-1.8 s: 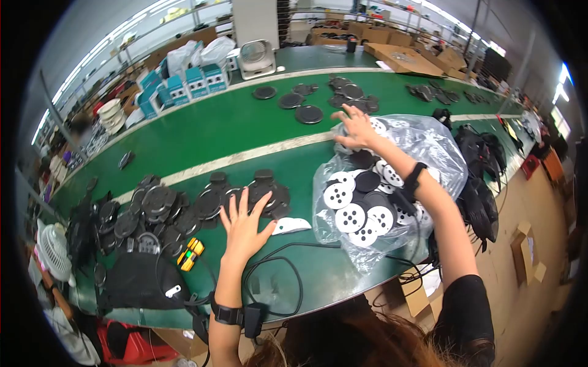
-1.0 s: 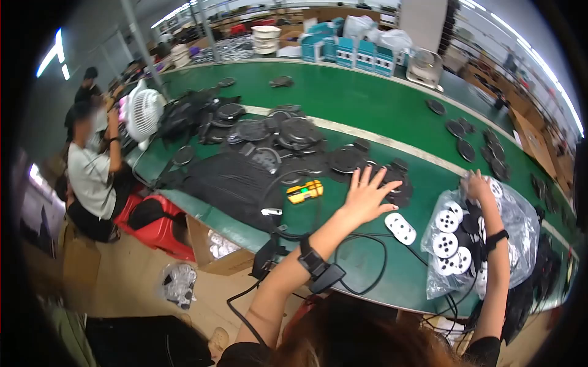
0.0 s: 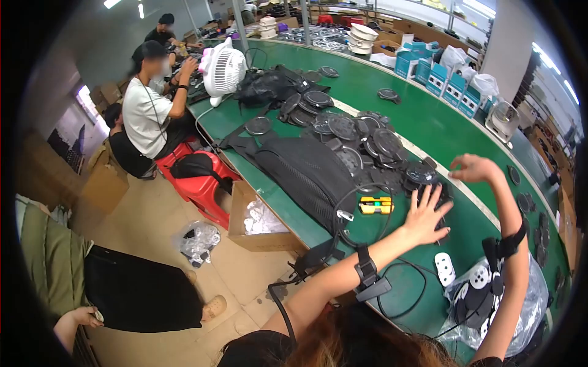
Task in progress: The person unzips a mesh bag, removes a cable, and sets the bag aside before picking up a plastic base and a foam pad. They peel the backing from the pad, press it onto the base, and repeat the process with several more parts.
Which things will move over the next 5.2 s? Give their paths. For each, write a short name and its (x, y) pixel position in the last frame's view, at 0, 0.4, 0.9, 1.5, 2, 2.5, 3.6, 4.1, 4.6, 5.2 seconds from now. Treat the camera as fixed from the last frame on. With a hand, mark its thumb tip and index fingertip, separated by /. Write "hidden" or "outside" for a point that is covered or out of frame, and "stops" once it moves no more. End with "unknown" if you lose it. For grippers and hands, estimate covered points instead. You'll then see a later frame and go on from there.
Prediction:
dark round plastic base: (388, 95) (388, 95) (388, 95) (416, 111) (424, 157) (403, 188) (403, 188) (403, 188) (403, 188) hidden
bunch of dark plastic bases: hidden (358, 65) (358, 65) (358, 65) (358, 65) (358, 65) (374, 96) (398, 86) (390, 181) (393, 193)
dark round plastic base: hidden hidden hidden hidden hidden (372, 86) (372, 86) (372, 86) (372, 86) (374, 105)
left hand: (445, 227)/(447, 201) (445, 228)/(444, 207) (444, 229)/(446, 203) (444, 230)/(446, 203) (447, 227)/(448, 207) (449, 234)/(449, 214) (445, 231)/(446, 211) (445, 231)/(446, 212) (446, 231)/(445, 216) (447, 230)/(449, 207)
right hand: (450, 177)/(453, 169) (407, 127)/(410, 112) (404, 117)/(408, 108) (415, 117)/(416, 108) (427, 146)/(427, 153) (395, 112)/(394, 100) (367, 112)/(372, 92) (401, 90)/(400, 85) (400, 145)/(391, 138) (373, 110)/(383, 98)

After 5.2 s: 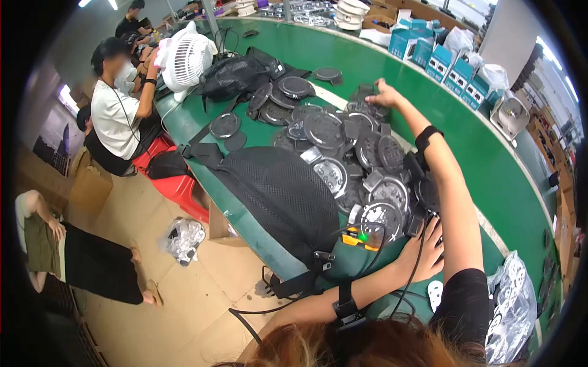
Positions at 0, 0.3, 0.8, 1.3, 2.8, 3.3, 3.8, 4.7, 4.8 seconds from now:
dark round plastic base: (365, 95) (368, 81) (329, 96) (328, 98) hidden hidden hidden hidden hidden
dark round plastic base: (328, 74) (328, 74) (328, 74) (328, 74) (328, 79) (267, 270) (459, 281) (494, 364) hidden
right hand: (364, 99)/(376, 83) (369, 76)/(374, 75) (332, 92)/(338, 86) (328, 100)/(334, 84) (342, 84)/(356, 76) (387, 149)/(383, 133) (483, 190)/(479, 193) (480, 322)/(484, 303) (465, 324)/(478, 306)

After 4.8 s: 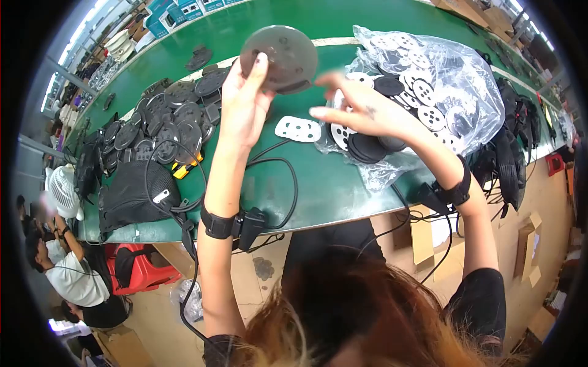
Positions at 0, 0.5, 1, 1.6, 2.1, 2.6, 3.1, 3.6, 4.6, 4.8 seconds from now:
dark round plastic base: (279, 59) (289, 74) (267, 71) (285, 168) (295, 167) (301, 147) (304, 142) (307, 147) (294, 155) (293, 160)
black round foam pad: hidden (339, 128) (340, 60) (322, 87) (318, 90) (307, 95) (307, 94) (308, 100) (328, 103) (332, 113)
white backing paper with holes: hidden hidden hidden hidden (319, 90) (310, 97) (310, 93) (311, 97) (287, 89) (287, 89)
left hand: (260, 57)/(267, 45) (267, 75)/(270, 58) (238, 67)/(252, 61) (295, 99)/(308, 104) (300, 106)/(308, 109) (302, 109)/(299, 111) (307, 111)/(302, 112) (302, 108)/(299, 114) (294, 107)/(297, 117) (297, 115)/(299, 123)
right hand: (317, 113)/(322, 88) (355, 120)/(345, 106) (348, 56)/(344, 40) (330, 83)/(329, 75) (338, 103)/(337, 94) (320, 119)/(319, 103) (318, 122)/(317, 109) (326, 111)/(326, 102) (363, 80)/(311, 97) (369, 90)/(304, 103)

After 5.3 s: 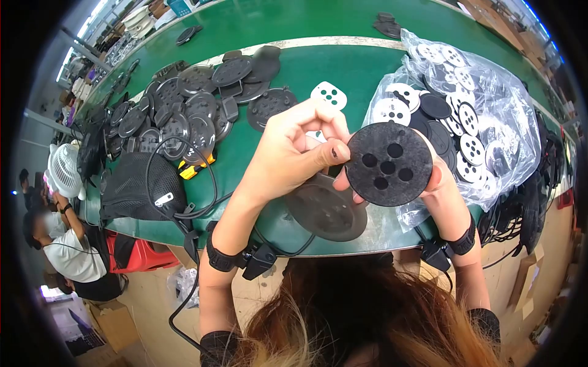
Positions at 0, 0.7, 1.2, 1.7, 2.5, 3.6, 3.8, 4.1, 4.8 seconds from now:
dark round plastic base: (326, 209) (322, 197) (320, 164) (319, 132) (334, 141) (319, 147) (318, 149) (321, 147) (343, 127)
black round foam pad: (389, 164) (371, 168) (395, 96) (365, 118) (353, 131) (319, 146) (318, 148) (315, 148) (351, 124)
left hand: (350, 147)/(343, 133) (350, 130)/(330, 117) (287, 76)/(305, 102) (294, 92)/(314, 88) (320, 118)/(319, 84) (337, 129)/(334, 111) (337, 129)/(334, 111) (335, 126)/(333, 107) (331, 128)/(320, 111)
right hand: (448, 174)/(339, 139) (417, 158)/(351, 123) (420, 97)/(391, 77) (401, 108)/(391, 97) (403, 116)/(400, 116) (379, 130)/(380, 132) (377, 130)/(379, 130) (373, 132)/(375, 131) (354, 146)/(378, 89)

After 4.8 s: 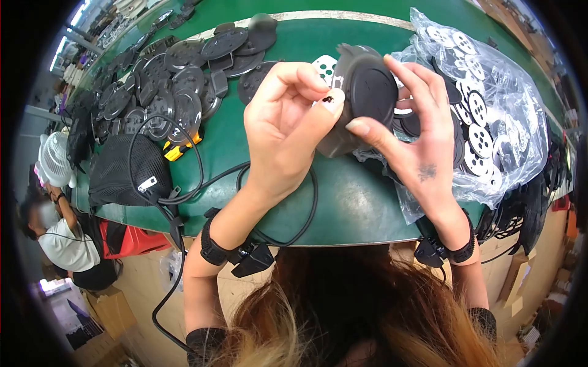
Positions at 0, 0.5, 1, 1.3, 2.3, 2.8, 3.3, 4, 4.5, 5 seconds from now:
dark round plastic base: (360, 96) (388, 103) (371, 97) outside (501, 36) stops
black round foam pad: (372, 94) (387, 104) (373, 95) outside (501, 35) stops
dark round plastic base: (255, 83) (255, 83) (255, 83) (270, 81) (293, 30) (278, 170) (326, 186) (345, 185) stops
black round foam pad: hidden hidden hidden (377, 132) (377, 143) (400, 106) (375, 93) (365, 87) (367, 89) (372, 107)
white backing paper with holes: hidden hidden hidden hidden hidden (401, 107) (377, 93) (370, 87) (370, 88) (377, 106)
left hand: (334, 103)/(321, 82) (346, 86)/(338, 55) (288, 54)/(298, 41) (274, 84)/(238, 71) (252, 54)/(266, 28) (319, 94)/(338, 131) (359, 123)/(358, 120) (369, 125)/(361, 122) (366, 123)/(360, 121) (367, 127)/(363, 123)
right hand: (359, 126)/(390, 63) (393, 90)/(378, 65) (400, 64)/(388, 68) outside (378, 159)/(380, 115) (404, 132)/(416, 132) (394, 128)/(396, 107) (387, 132)/(390, 114) (387, 134)/(388, 114) (389, 131)/(394, 119)

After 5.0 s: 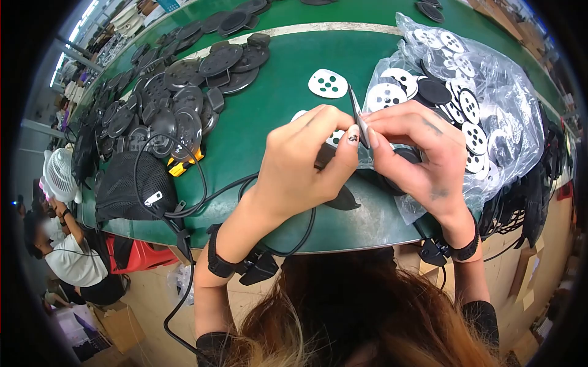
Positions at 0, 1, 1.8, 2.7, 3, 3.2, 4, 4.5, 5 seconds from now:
dark round plastic base: (339, 188) (314, 213) (313, 222) (335, 133) (333, 97) (345, 108) (351, 119) (350, 119) (352, 112)
black round foam pad: (358, 116) (388, 108) (396, 161) (421, 104) (422, 95) (402, 109) (387, 123) (384, 118) (379, 109)
white backing paper with holes: (361, 115) hidden (317, 105) hidden hidden hidden hidden hidden hidden
left hand: (353, 135)/(349, 132) (330, 116)/(342, 128) (351, 141)/(360, 147) (281, 76)/(312, 82) (297, 80)/(316, 64) (309, 94)/(327, 69) (344, 129)/(347, 83) (343, 124)/(349, 85) (340, 117)/(342, 77)
right hand: (374, 137)/(377, 126) (451, 114)/(367, 77) (442, 212)/(355, 117) (448, 104)/(418, 87) (440, 96)/(429, 90) (426, 109)/(422, 112) (409, 120)/(406, 121) (399, 120)/(400, 121) (380, 121)/(391, 107)

